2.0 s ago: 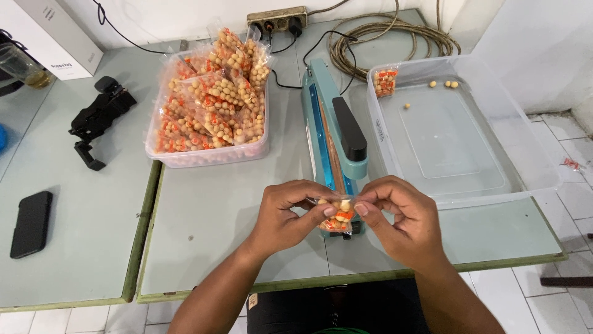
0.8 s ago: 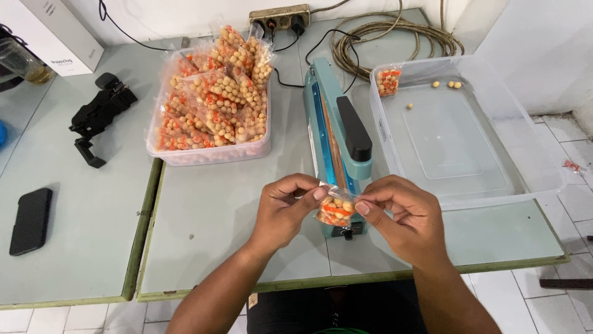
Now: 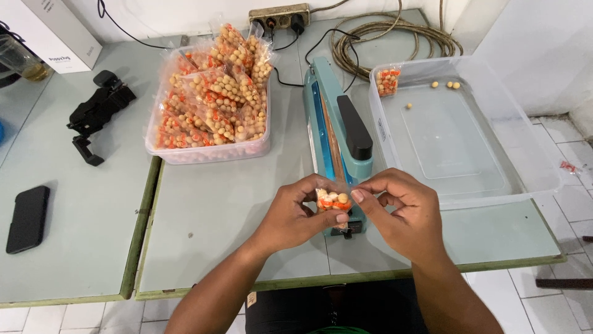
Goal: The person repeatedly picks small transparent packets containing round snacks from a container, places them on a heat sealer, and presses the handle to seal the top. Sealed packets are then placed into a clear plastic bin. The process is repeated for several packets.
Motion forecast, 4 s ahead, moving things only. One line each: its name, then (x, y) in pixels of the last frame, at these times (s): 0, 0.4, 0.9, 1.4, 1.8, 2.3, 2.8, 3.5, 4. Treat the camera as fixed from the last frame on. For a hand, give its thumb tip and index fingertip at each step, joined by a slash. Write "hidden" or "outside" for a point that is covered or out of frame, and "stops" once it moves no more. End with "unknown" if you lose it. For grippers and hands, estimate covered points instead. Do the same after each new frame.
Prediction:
small clear packet of round snacks: (334, 202) (334, 203) (332, 206) (333, 208) (325, 206) (325, 210) (325, 210) (323, 186) (321, 176)
left hand: (351, 217)/(342, 192) (350, 219)/(340, 190) (345, 213)/(337, 196) (323, 193)/(327, 192) (306, 180)/(315, 190) (308, 179)/(316, 190) (311, 174)/(316, 190) (335, 206)/(309, 171) (331, 196)/(310, 157)
right hand: (355, 193)/(355, 191) (348, 200)/(351, 193) (347, 204)/(350, 198) (349, 201)/(352, 198) (350, 197)/(350, 197) (354, 195)/(349, 194) (351, 194)/(350, 200) (351, 181)/(351, 187) (339, 174)/(341, 179)

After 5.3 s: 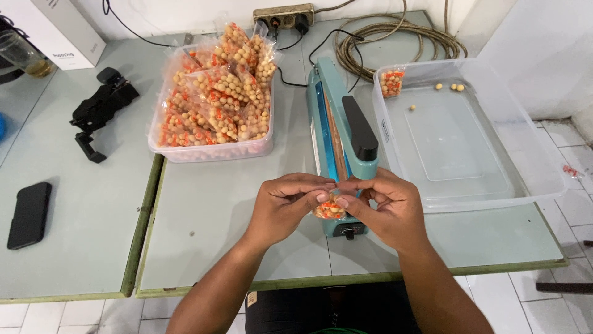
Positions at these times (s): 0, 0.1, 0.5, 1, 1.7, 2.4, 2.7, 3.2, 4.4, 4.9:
small clear packet of round snacks: (330, 207) (331, 205) (327, 205) (325, 206) (316, 203) (323, 179) (321, 171) (318, 166) (319, 154) (319, 153)
left hand: (325, 193)/(329, 187) (326, 192)/(331, 187) (318, 185)/(321, 191) (302, 176)/(316, 190) (299, 165)/(312, 182) (312, 175)/(319, 170) (311, 170)/(316, 159) (310, 158)/(315, 157) (316, 145)/(315, 147) (316, 143)/(314, 144)
right hand: (341, 198)/(345, 187) (343, 196)/(345, 189) (347, 193)/(346, 191) (350, 188)/(345, 193) (344, 188)/(339, 194) (351, 168)/(347, 173) (347, 164)/(344, 167) (382, 169)/(376, 172) (361, 112)/(356, 106) (316, 99)/(318, 93)

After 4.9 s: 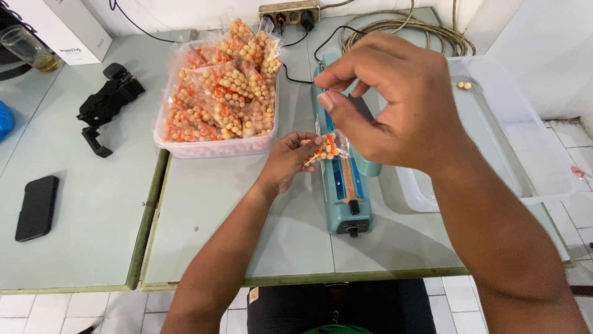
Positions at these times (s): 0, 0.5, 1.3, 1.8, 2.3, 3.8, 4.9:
teal heat sealer arm with black handle: (356, 109) (350, 105) (357, 121) (351, 125) (346, 133) stops
left hand: (321, 139)/(319, 140) (319, 138)/(319, 142) (314, 139)/(318, 142) (312, 145)/(316, 147) (320, 140)/(320, 143) (307, 138)/(308, 145) (309, 140)/(309, 148)
right hand: (324, 92)/(325, 86) (312, 91)/(314, 86) (300, 104)/(302, 105) (294, 140)/(301, 139) (300, 178)/(316, 183) (303, 191)/(320, 197) (304, 190)/(320, 197)

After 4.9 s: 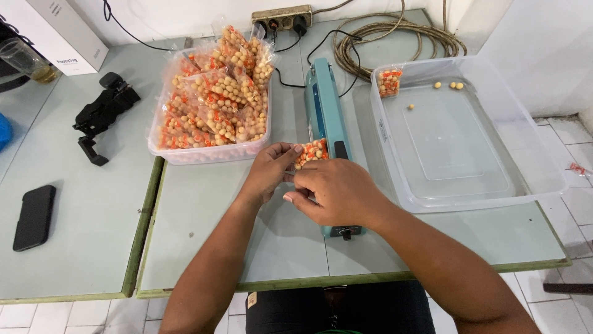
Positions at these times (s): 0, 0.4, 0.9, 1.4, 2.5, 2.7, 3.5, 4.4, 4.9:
teal heat sealer arm with black handle: (337, 139) (336, 139) (337, 139) (339, 138) (344, 117) stops
left hand: (300, 145)/(301, 152) (300, 146)/(301, 154) (303, 146)/(302, 154) (307, 149)/(306, 159) (312, 151)/(308, 157) (312, 151)/(307, 154) (312, 143)/(312, 144) stops
right hand: (293, 195)/(310, 201) (293, 196)/(311, 202) (293, 194)/(311, 200) (291, 192)/(309, 201) (396, 94)/(393, 95) (365, 130)/(364, 127) (352, 143)/(353, 148) (350, 134)/(347, 139) (351, 133)/(349, 145)

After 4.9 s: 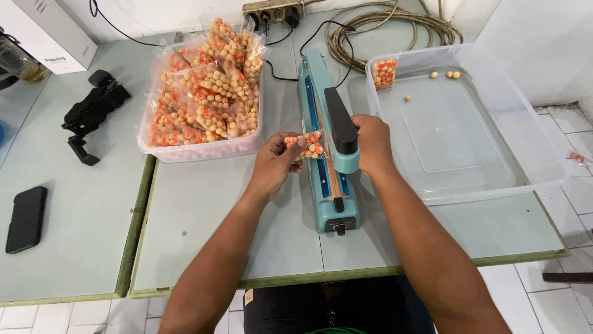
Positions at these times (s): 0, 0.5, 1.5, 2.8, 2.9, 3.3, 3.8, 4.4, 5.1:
small clear packet of round snacks: (307, 146) (307, 145) (306, 145) (307, 145) (307, 145) (305, 144) (297, 148) (290, 143) (306, 145)
left hand: (306, 139)/(303, 137) (306, 139)/(303, 137) (304, 139)/(301, 135) (302, 139)/(301, 134) (302, 139)/(301, 133) (299, 137)/(300, 132) (295, 147)/(291, 137) (293, 151)/(289, 137) (309, 159)/(305, 147)
right hand: (344, 127)/(342, 139) (341, 129)/(343, 142) (335, 130)/(338, 135) (336, 145)/(341, 152) (335, 146)/(343, 154) (337, 146)/(342, 154) (340, 139)/(338, 144) (342, 133)/(345, 141) (320, 151)/(335, 147)

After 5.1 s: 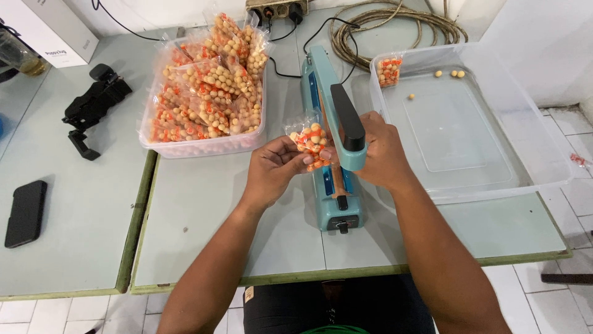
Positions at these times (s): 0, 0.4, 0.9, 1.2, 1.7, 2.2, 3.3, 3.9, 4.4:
small clear packet of round snacks: (310, 143) (308, 144) (314, 146) (320, 149) (380, 132) (413, 60) (389, 74) stops
left hand: (313, 157)/(308, 144) (318, 170)/(307, 144) (312, 155)/(312, 147) (318, 160)/(312, 148) (295, 142)/(298, 137) (295, 146)/(299, 138) (299, 152)/(296, 142) stops
right hand: (324, 149)/(339, 145) (325, 154)/(342, 148) (326, 154)/(338, 150) (327, 153)/(340, 152) (387, 129)/(389, 121) (426, 75)/(426, 61) (393, 89)/(401, 75) (383, 89)/(397, 78) (383, 89)/(395, 81)

